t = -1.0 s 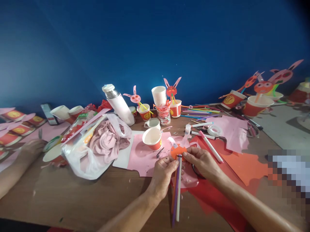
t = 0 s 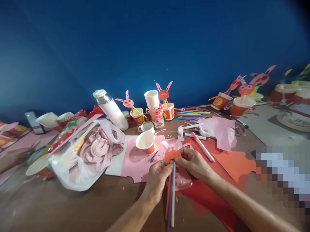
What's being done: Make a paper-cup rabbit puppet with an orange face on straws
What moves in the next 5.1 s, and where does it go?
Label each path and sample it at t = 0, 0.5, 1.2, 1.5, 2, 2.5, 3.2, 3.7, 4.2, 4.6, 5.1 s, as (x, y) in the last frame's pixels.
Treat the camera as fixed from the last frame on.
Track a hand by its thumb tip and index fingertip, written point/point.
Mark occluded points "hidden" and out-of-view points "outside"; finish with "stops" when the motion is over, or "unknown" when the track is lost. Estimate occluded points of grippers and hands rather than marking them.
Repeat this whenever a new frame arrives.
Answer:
roll of clear tape: (206, 131) (206, 131) (206, 131) (206, 131) (206, 131) (206, 130) (178, 167) (171, 162) (174, 165) (175, 164) (176, 160)
left hand: (174, 163)/(173, 168) (170, 160)/(168, 165) (176, 159)/(176, 162) (169, 162)/(169, 152) (167, 161)/(164, 172) (165, 160)/(159, 172) (170, 165)/(173, 162) (171, 170)/(169, 165) (176, 176)/(176, 171) (177, 175)/(177, 171) (173, 171)/(171, 167)
right hand: (174, 158)/(175, 160) (197, 141)/(196, 145) (205, 149)/(204, 152) (206, 148)/(204, 151) (224, 133)/(222, 142) (213, 134)/(205, 131) (182, 178)/(176, 172) (186, 160)/(182, 156) (185, 168)/(179, 165) (184, 166)/(182, 169) (186, 159)/(181, 165)

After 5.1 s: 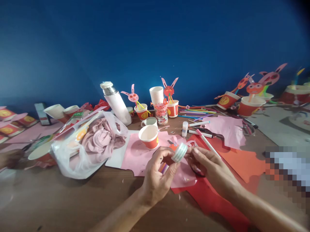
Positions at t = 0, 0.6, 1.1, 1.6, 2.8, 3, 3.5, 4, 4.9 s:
roll of clear tape: (180, 153) (184, 164) (182, 169) stops
left hand: (177, 162)/(175, 157) (179, 167)/(181, 163) (176, 169)/(178, 171) (171, 172)/(177, 170) (173, 169)/(176, 168) (172, 170)/(176, 168) (174, 168)/(176, 168) (171, 171)/(176, 169) (170, 171)/(179, 167)
right hand: (191, 150)/(186, 158) (187, 163)/(180, 159) (187, 168)/(178, 164) (187, 168)/(178, 165) (185, 167)/(179, 165) (184, 168)/(179, 167) (184, 167)/(179, 167) (184, 168)/(177, 167) (184, 167)/(179, 165)

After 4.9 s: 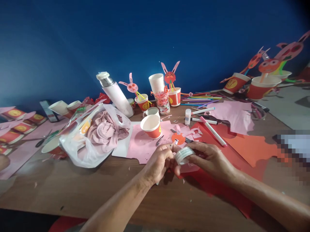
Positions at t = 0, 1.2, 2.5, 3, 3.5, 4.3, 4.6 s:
roll of clear tape: (184, 155) (189, 160) (186, 160) (185, 160) (188, 156) (188, 156) (190, 154)
left hand: (174, 159)/(182, 155) (185, 168)/(188, 163) (180, 170)/(180, 162) (179, 170)/(182, 163) (185, 162)/(186, 157) (189, 156)/(187, 160) (187, 153)/(188, 161)
right hand: (187, 154)/(182, 152) (192, 156)/(186, 153) (190, 156)/(183, 154) (190, 157)/(183, 154) (188, 154)/(183, 152) (186, 153)/(181, 155) (189, 150)/(188, 158)

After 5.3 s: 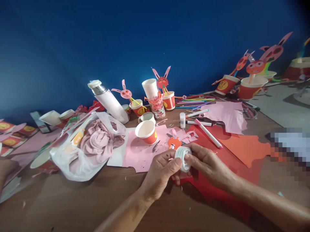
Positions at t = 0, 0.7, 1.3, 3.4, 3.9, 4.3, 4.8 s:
roll of clear tape: (183, 159) (182, 154) (183, 152) (183, 157) (183, 157) (184, 158) (182, 160)
left hand: (181, 158)/(183, 163) (175, 152)/(178, 153) (172, 146)/(181, 145) (174, 166)/(181, 157) (178, 164)/(183, 159) (182, 167)/(182, 164) (178, 165)/(181, 162)
right hand: (184, 154)/(183, 159) (187, 156)/(185, 156) (196, 156)/(189, 154) (189, 159)/(183, 159) (189, 155)/(183, 154) (186, 155)/(181, 155) (185, 159)/(180, 159)

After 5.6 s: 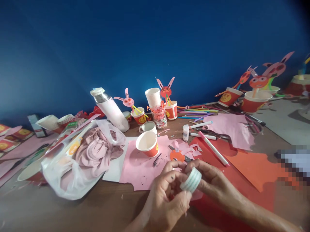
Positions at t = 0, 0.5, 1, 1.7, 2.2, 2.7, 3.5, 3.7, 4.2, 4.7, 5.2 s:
roll of clear tape: (191, 180) (190, 184) (188, 187) (187, 186) (187, 186) (194, 181) (186, 176) (184, 174) (184, 175) (182, 171) (183, 173)
left hand: (192, 193)/(193, 192) (191, 200)/(190, 194) (185, 205)/(187, 197) (186, 201)/(188, 197) (182, 201)/(187, 196) (194, 193)/(196, 189) (190, 190)/(189, 186) (186, 187)/(189, 184) (186, 187)/(190, 182) (183, 183)/(185, 183) (187, 185)/(186, 184)
right hand: (191, 177)/(188, 177) (188, 180)/(184, 179) (189, 184)/(183, 184) (188, 184)/(182, 180) (188, 183)/(184, 183) (191, 176)/(186, 174) (194, 171)/(192, 174) (195, 171)/(192, 177) (195, 182)/(191, 179) (197, 178)/(195, 177) (197, 175)/(197, 181)

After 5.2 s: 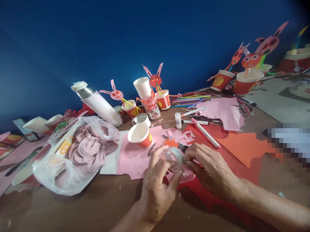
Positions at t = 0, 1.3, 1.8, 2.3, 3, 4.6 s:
roll of clear tape: (174, 159) (174, 159) (175, 164) (189, 174) (188, 177) (180, 182)
left hand: (178, 169)/(177, 169) (180, 169)/(177, 168) (180, 166)/(171, 164) (197, 192)/(184, 158) (198, 184)/(188, 171) (174, 178)/(177, 180)
right hand: (187, 160)/(186, 165) (186, 160)/(184, 163) (188, 165)/(185, 170) (196, 153)/(192, 158) (198, 150)/(196, 155) (179, 175)/(175, 171)

